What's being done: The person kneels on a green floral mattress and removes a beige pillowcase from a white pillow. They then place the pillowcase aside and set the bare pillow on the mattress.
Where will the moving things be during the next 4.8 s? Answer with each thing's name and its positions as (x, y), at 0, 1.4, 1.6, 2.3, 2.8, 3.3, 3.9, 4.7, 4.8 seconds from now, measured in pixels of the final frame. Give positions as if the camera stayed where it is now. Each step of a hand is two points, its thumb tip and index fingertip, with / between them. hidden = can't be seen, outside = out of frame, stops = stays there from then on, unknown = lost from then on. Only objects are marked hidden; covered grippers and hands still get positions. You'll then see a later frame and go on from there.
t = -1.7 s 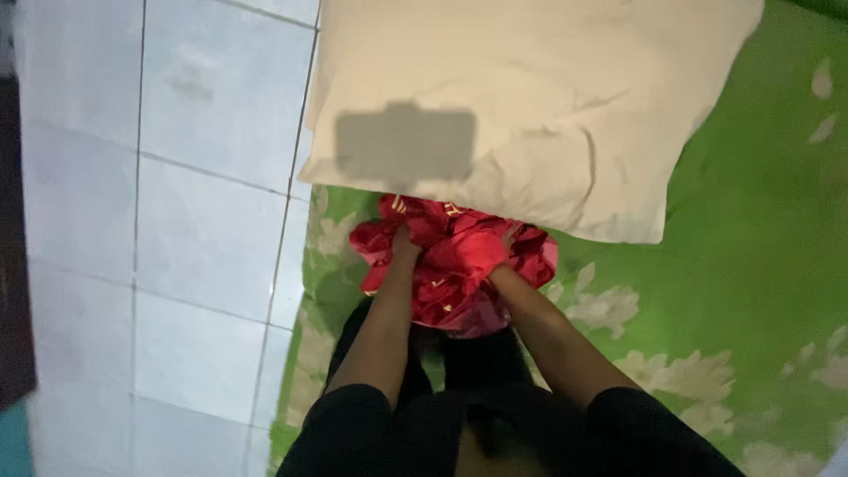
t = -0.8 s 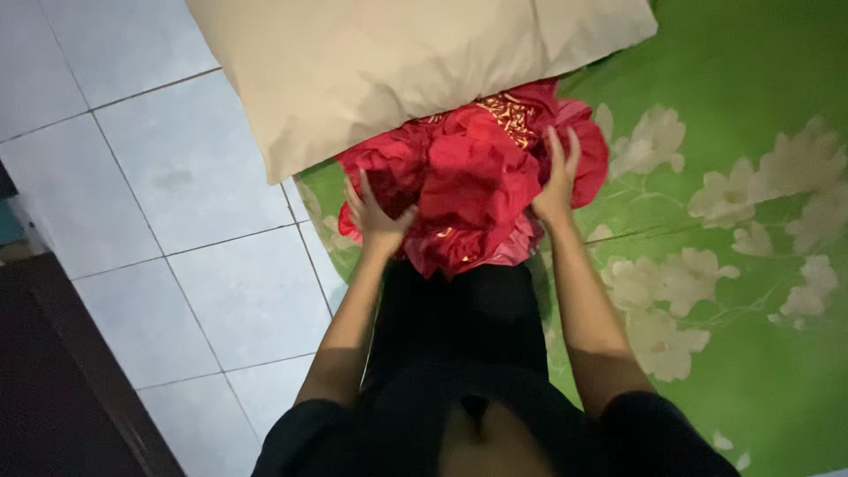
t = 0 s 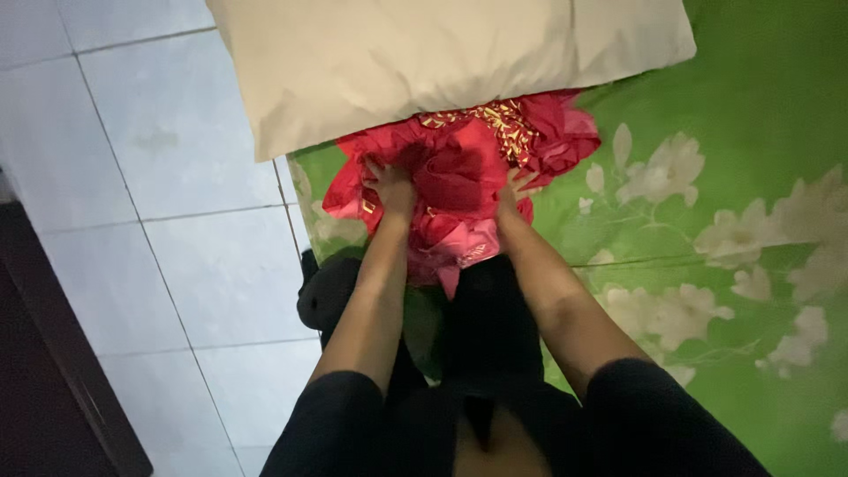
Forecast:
red and gold patterned cloth: (461, 175) (394, 150) stops
left hand: (407, 172)/(398, 161) (362, 232)/(379, 206) (326, 248)/(338, 215) (107, 34)/outside outside outside outside outside outside
right hand: (473, 178)/(488, 159) (442, 265)/(479, 244) (414, 286)/(443, 262) (301, 234)/(340, 215) (273, 44)/(332, 20) outside (288, 12)/outside (283, 9)/outside (277, 5)/outside

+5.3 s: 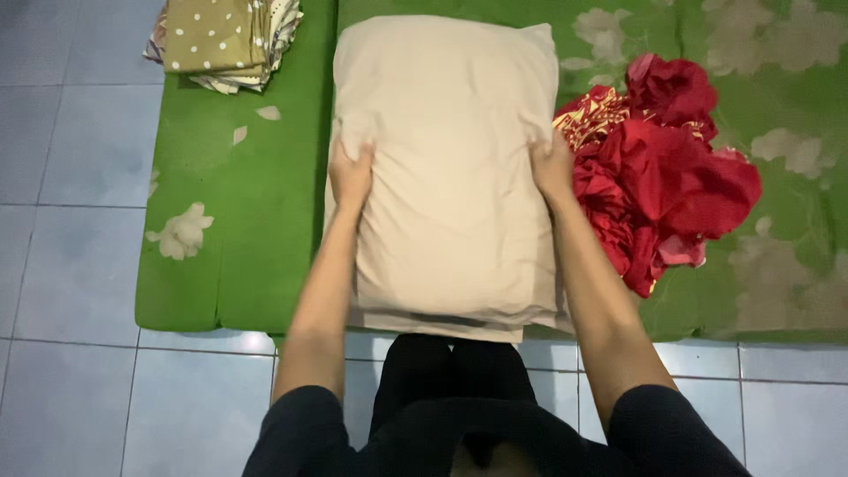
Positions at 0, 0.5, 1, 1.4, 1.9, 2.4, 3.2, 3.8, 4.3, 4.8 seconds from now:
beige pillowcase: (445, 170) (465, 194) (441, 201) (439, 183) (450, 202) (468, 192) (450, 213) (448, 215) (441, 215) (411, 220)
white pillow: hidden hidden hidden hidden hidden hidden hidden hidden (434, 290) (398, 302)
left hand: (371, 141)/(341, 126) (404, 137)/(387, 114) (358, 275)/(313, 265) (306, 192)/(277, 178) (373, 217)/(335, 198) (368, 209)/(351, 186) (393, 286)/(403, 277) (366, 262)/(367, 248) (415, 283)/(418, 263) (365, 274)/(362, 261)
right hand: (533, 138)/(549, 125) (453, 283)/(490, 263) (585, 213)/(608, 204) (588, 212)/(605, 200) (490, 290)/(506, 282) (453, 287)/(469, 293) (496, 260)/(491, 256) (468, 281)/(472, 274) (445, 274)/(448, 257) (518, 284)/(504, 264)

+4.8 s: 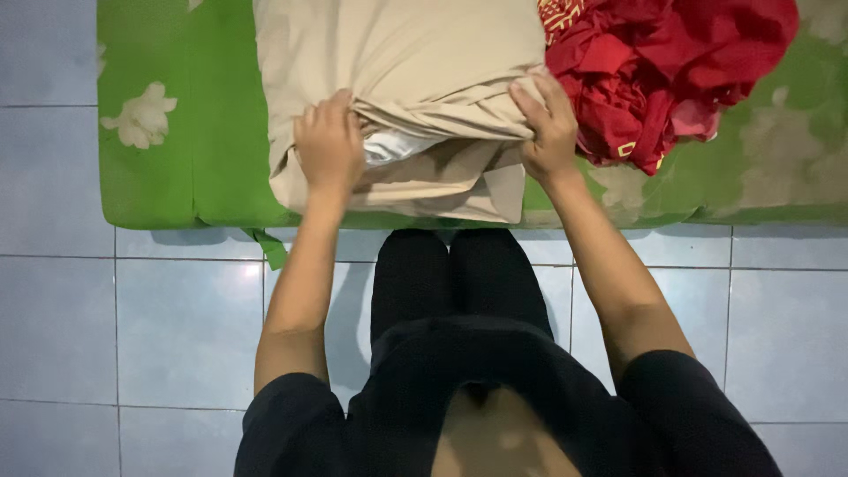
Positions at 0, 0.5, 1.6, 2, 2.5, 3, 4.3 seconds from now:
beige pillowcase: (404, 77) (405, 63) outside (418, 80) (441, 147) (435, 141) (431, 126)
white pillow: (395, 146) (492, 133) (494, 127) (476, 195) (490, 238) (430, 222) (366, 229)
left hand: (356, 116)/(351, 97) (480, 116)/(486, 96) (454, 146)/(445, 101) (361, 167)/(358, 160) (407, 217)/(394, 204) (376, 235)/(341, 222) (323, 201)/(319, 199)
right hand: (529, 120)/(516, 90) (541, 104)/(549, 65) (521, 86)/(546, 43) (536, 146)/(538, 139) (498, 228)/(505, 198) (407, 191)/(419, 185) (388, 240)/(374, 234)

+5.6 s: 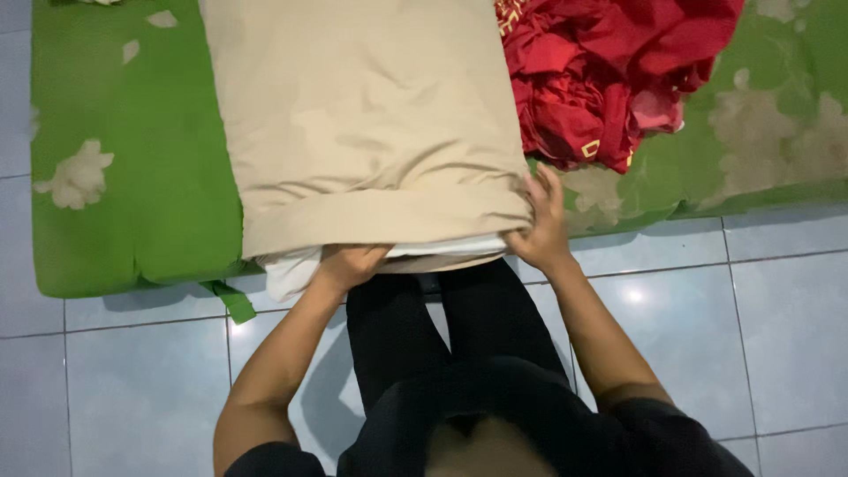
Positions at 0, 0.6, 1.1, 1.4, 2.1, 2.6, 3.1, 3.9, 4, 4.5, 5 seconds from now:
beige pillowcase: (374, 119) (375, 123) (370, 96) (360, 94) (359, 105) (362, 114) (348, 112) (336, 90) (333, 85) (321, 88) (336, 65)
white pillow: (411, 249) (479, 234) (464, 227) (466, 226) (518, 183) (409, 230) (380, 228) (378, 235) (373, 235) (336, 237) (355, 201)
left hand: (387, 237)/(396, 225) (444, 227)/(447, 186) (497, 187)/(507, 156) (516, 217)/(538, 162) (488, 220)/(508, 200) (307, 222)/(304, 186) (285, 245)/(243, 212) (276, 261)/(282, 255) (289, 270)/(293, 270) (265, 270)/(245, 253) (327, 244)/(322, 241)
right hand: (510, 220)/(523, 170) (533, 179)/(534, 165) (539, 196)/(515, 176) (531, 162)/(503, 145) (506, 120)/(508, 103) (442, 170)/(430, 126) (388, 173)/(367, 139) (269, 249)/(258, 226) (274, 237)/(268, 221) (254, 205)/(228, 193) (297, 127)/(287, 107)

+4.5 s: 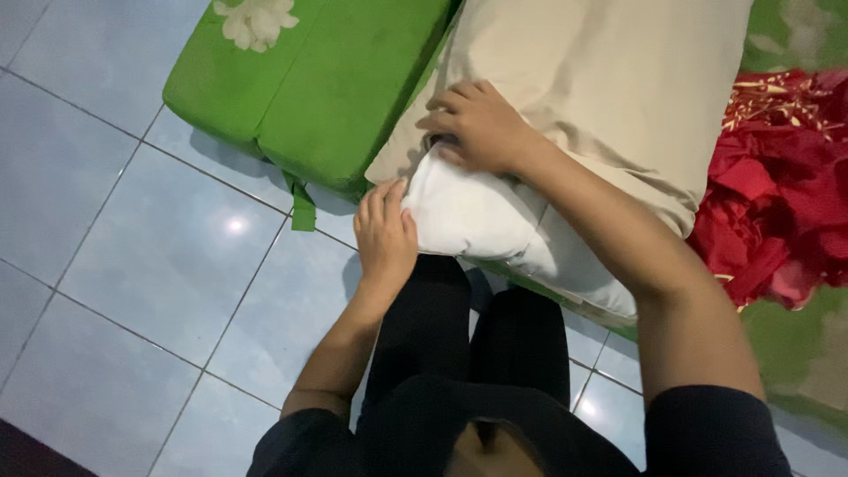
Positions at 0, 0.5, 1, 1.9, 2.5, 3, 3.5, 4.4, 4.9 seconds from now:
beige pillowcase: (590, 93) (602, 79) (588, 94) (584, 84) (571, 79) (649, 25) outside (675, 83) (666, 70)
white pillow: (504, 225) (527, 202) (539, 212) (554, 210) (557, 203) (572, 203) (591, 140) (580, 264) (567, 243)
left hand: (421, 213)/(415, 189) (476, 223)/(474, 219) (571, 260)/(581, 230) (550, 241)/(543, 225) (527, 245)/(543, 236) (545, 231)/(544, 177) (552, 209)/(550, 176) (567, 251)/(588, 213) (533, 142)/(552, 127)
right hand: (444, 152)/(431, 127) (521, 108)/(531, 87) (616, 151)/(634, 143) (680, 179)/(703, 158) (694, 157)/(690, 157) (675, 147)/(678, 128) (782, 17)/outside (573, 214)/(596, 177) (683, 218)/(687, 199)

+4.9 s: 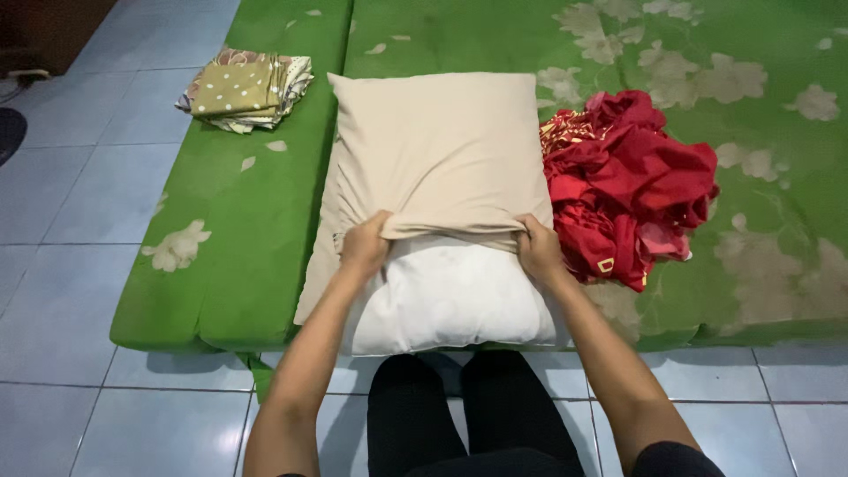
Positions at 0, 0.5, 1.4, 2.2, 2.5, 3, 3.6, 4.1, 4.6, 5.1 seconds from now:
beige pillowcase: (437, 156) (431, 164) (429, 173) (429, 203) (428, 198) (424, 186) (423, 175) (422, 171) (424, 171) (436, 174)
white pillow: (450, 291) (445, 298) (441, 299) (429, 333) (426, 325) (423, 326) (427, 313) (423, 313) (415, 314) (412, 311)
left hand: (382, 235)/(391, 220) (418, 253)/(409, 223) (417, 225)/(415, 215) (364, 286)/(338, 241) (333, 273)/(330, 259) (343, 260)/(338, 240) (347, 230)/(337, 214) (344, 244)/(319, 222) (351, 262)/(327, 278) (352, 256)/(319, 236)
right hand: (520, 234)/(513, 221) (498, 221)/(499, 215) (524, 254)/(522, 228) (532, 280)/(532, 254) (538, 246)/(532, 246) (523, 256)/(517, 229) (441, 254)/(427, 225) (359, 211)/(342, 198) (326, 199)/(328, 198) (332, 213)/(334, 207)

